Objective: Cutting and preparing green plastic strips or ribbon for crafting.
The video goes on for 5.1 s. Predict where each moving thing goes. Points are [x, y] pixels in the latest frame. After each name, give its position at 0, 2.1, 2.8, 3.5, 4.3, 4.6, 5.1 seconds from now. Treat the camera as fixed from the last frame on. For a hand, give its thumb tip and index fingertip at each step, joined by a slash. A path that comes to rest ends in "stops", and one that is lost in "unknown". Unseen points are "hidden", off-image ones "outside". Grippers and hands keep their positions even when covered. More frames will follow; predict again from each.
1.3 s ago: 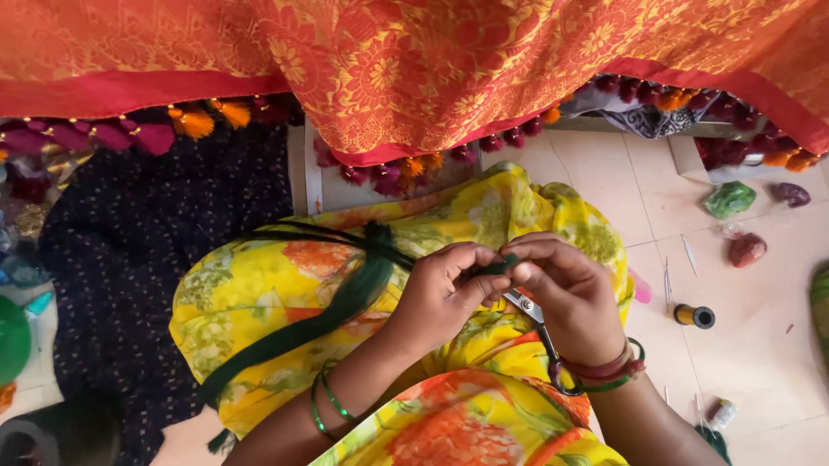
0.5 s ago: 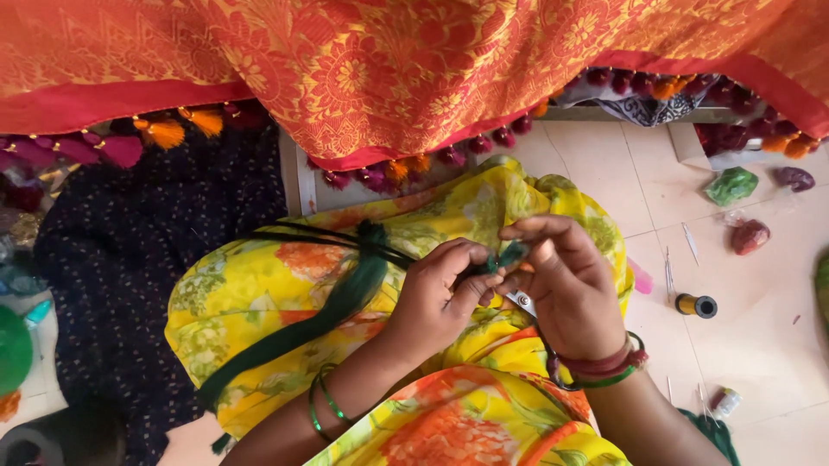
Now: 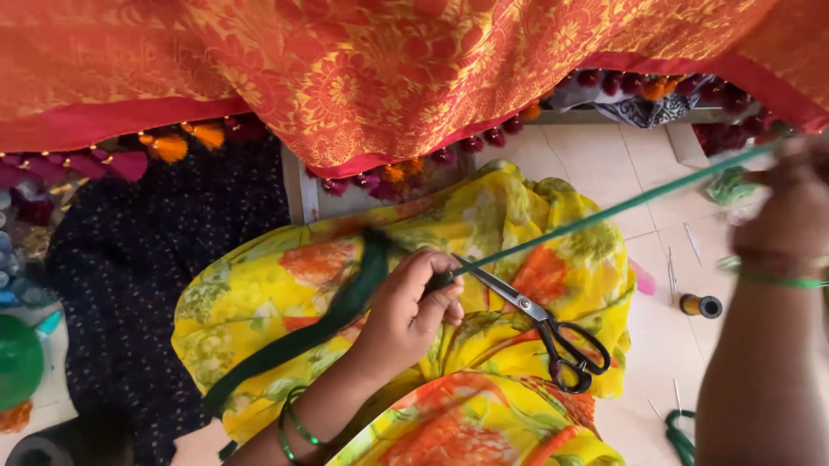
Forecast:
thin green thread strand with needle: [596, 217] outside [707, 461] [691, 459] stops
left hand: [454, 286]/[454, 280] [399, 207]/[402, 189] [407, 222]/[410, 211] [374, 220]/[372, 209] [384, 213]/[382, 203] [384, 216]/[381, 205] [392, 220]/[389, 207]
right hand: [791, 147]/[793, 146] outside [668, 402]/[670, 396] [738, 413]/[738, 407] [749, 406]/[746, 377] [761, 398]/[771, 388] [752, 377]/[754, 380]

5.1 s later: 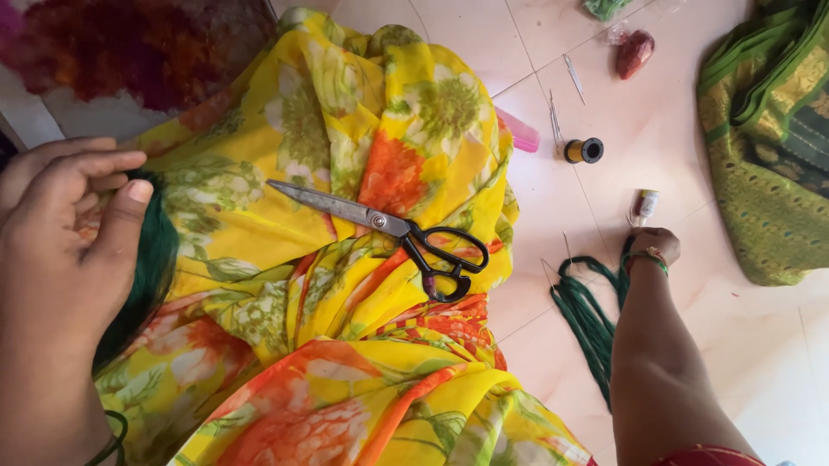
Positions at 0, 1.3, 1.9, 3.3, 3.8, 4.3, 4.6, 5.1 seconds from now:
thick dark green thread bundle: [149, 265] [149, 265] [149, 265] [149, 265] [149, 265] [45, 376] [119, 308] [239, 178]
small white thread spool: [645, 205] [645, 205] [639, 187] [622, 188] stops
left hand: [143, 181]/[131, 161] [168, 193]/[148, 169] [177, 196]/[157, 173] [117, 219]/[91, 207] outside outside/[6, 329] [55, 316]/[141, 307] [200, 213]/[250, 111]
right hand: [637, 229]/[638, 232] [635, 220]/[639, 213] [639, 225]/[632, 214] [670, 214]/[662, 191] [304, 204]/[274, 198] [188, 252]/[146, 243] [301, 109]/[278, 95] [386, 74]/[355, 38]

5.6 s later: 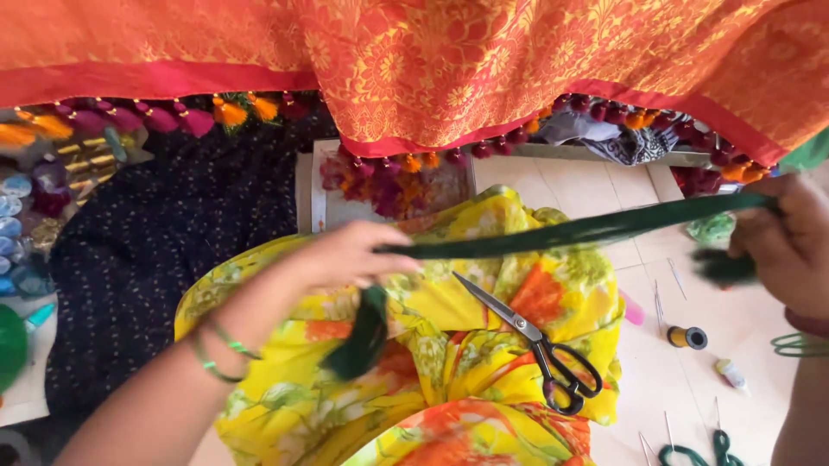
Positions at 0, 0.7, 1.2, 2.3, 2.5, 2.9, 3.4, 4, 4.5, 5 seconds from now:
thick dark green thread bundle: [570, 234] [411, 275] [457, 256] [461, 238] [449, 228] [460, 227] [433, 246] [465, 223] [484, 235] [347, 342]
left hand: [407, 267]/[407, 263] [362, 329]/[353, 260] [412, 266]/[386, 253] [373, 249]/[372, 239] [364, 232]/[358, 218] [448, 231]/[440, 220] [321, 255]/[317, 254] [358, 248]/[352, 234] [426, 265]/[414, 264] [279, 402]/[286, 421]
right hand: [743, 207]/[735, 192] [527, 262]/[518, 250] [548, 245]/[541, 229] [583, 237]/[576, 231] [634, 234]/[628, 227] [465, 254]/[455, 198] [608, 247]/[600, 245] [676, 202]/[672, 211] [436, 292]/[422, 237] [506, 232]/[501, 236]

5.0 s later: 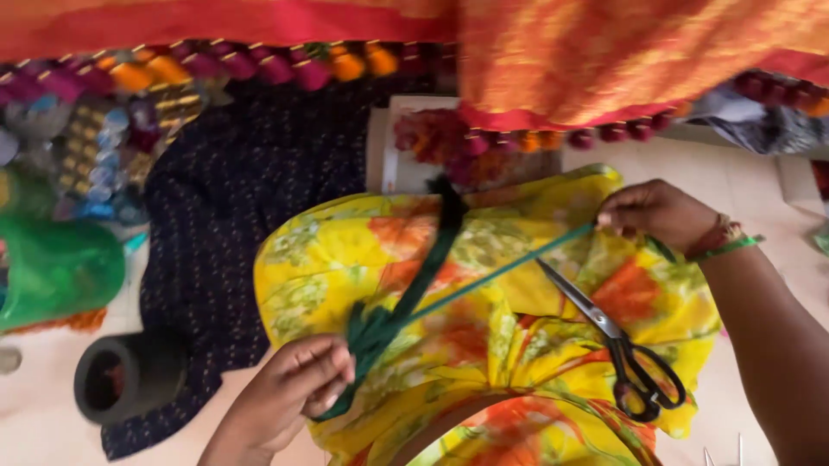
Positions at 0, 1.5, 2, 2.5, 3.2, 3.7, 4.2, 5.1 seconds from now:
thick dark green thread bundle: [408, 304] hidden hidden hidden [613, 292] [549, 314] [520, 272] [546, 291]
thin dark green thread strand: hidden [164, 260] [218, 179] [340, 266] [347, 284] stops
left hand: [345, 352]/[349, 371] outside/[13, 246] [305, 200]/[312, 197] [365, 357]/[359, 360] [577, 350]/[566, 347] [544, 291]/[541, 302] [513, 251]/[524, 287] [543, 351]/[534, 360]

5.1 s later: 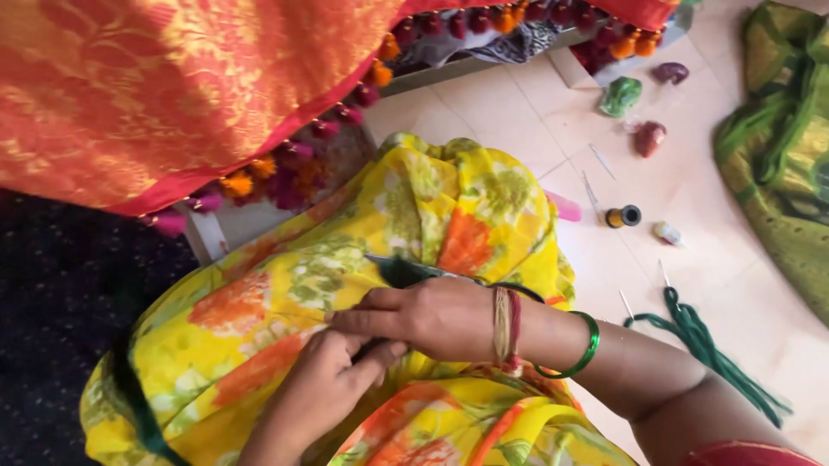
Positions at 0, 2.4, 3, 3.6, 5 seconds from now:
thick dark green thread bundle: [402, 274] hidden [749, 261] stops
thin dark green thread strand: [132, 395] [91, 445] [369, 315] [400, 268] [362, 281]
pink plastic comb: [563, 207] [563, 207] [563, 207] [563, 207] [548, 172]
left hand: [396, 350]/[397, 360] [205, 430]/[192, 444] [293, 360]/[292, 346] [353, 307]/[344, 306] [293, 334]/[292, 337]

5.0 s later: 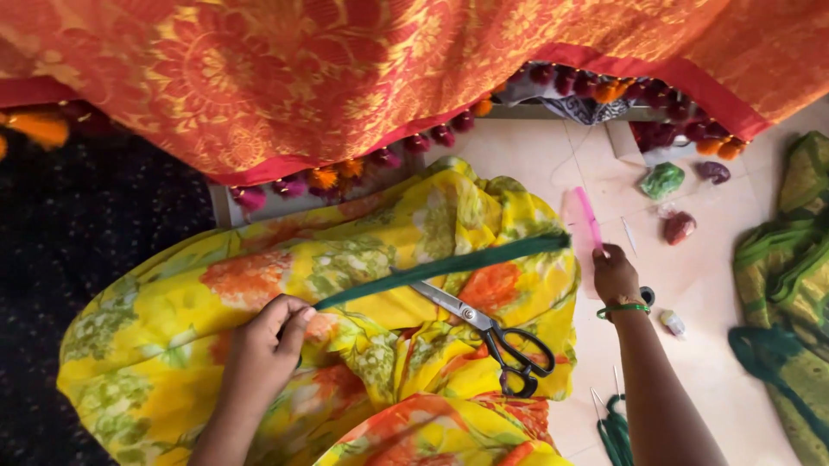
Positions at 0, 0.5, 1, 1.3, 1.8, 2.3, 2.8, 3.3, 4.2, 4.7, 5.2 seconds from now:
black-handled scissors: [481, 322] [481, 322] [481, 322] [481, 322] [481, 322] [481, 322] [519, 339] [510, 344] [514, 334] [504, 308] [504, 308]
thin dark green thread strand: [395, 280] [324, 321] [234, 322] [172, 324] [161, 329] [159, 326] [160, 328] [157, 324] [165, 327] [192, 327] [190, 325]
pink plastic comb: [586, 223] [562, 205] stops
left hand: [309, 312]/[305, 314] [282, 326]/[280, 325] [96, 350]/[74, 341] [380, 312]/[362, 300] [412, 315]/[413, 304] [410, 295]/[405, 294] [400, 252]/[398, 258] [397, 253]/[398, 257] [399, 258]/[394, 258] [400, 261]/[396, 259] [392, 270]/[387, 269]
right hand: [594, 249]/[599, 245] [363, 333]/[359, 313] [434, 286]/[431, 296] [418, 291]/[416, 293] [437, 296]/[435, 302] [501, 271]/[500, 269] [546, 394]/[553, 356] [536, 414]/[533, 379] [527, 375]/[538, 358] [629, 295]/[631, 297] [607, 289]/[613, 289]

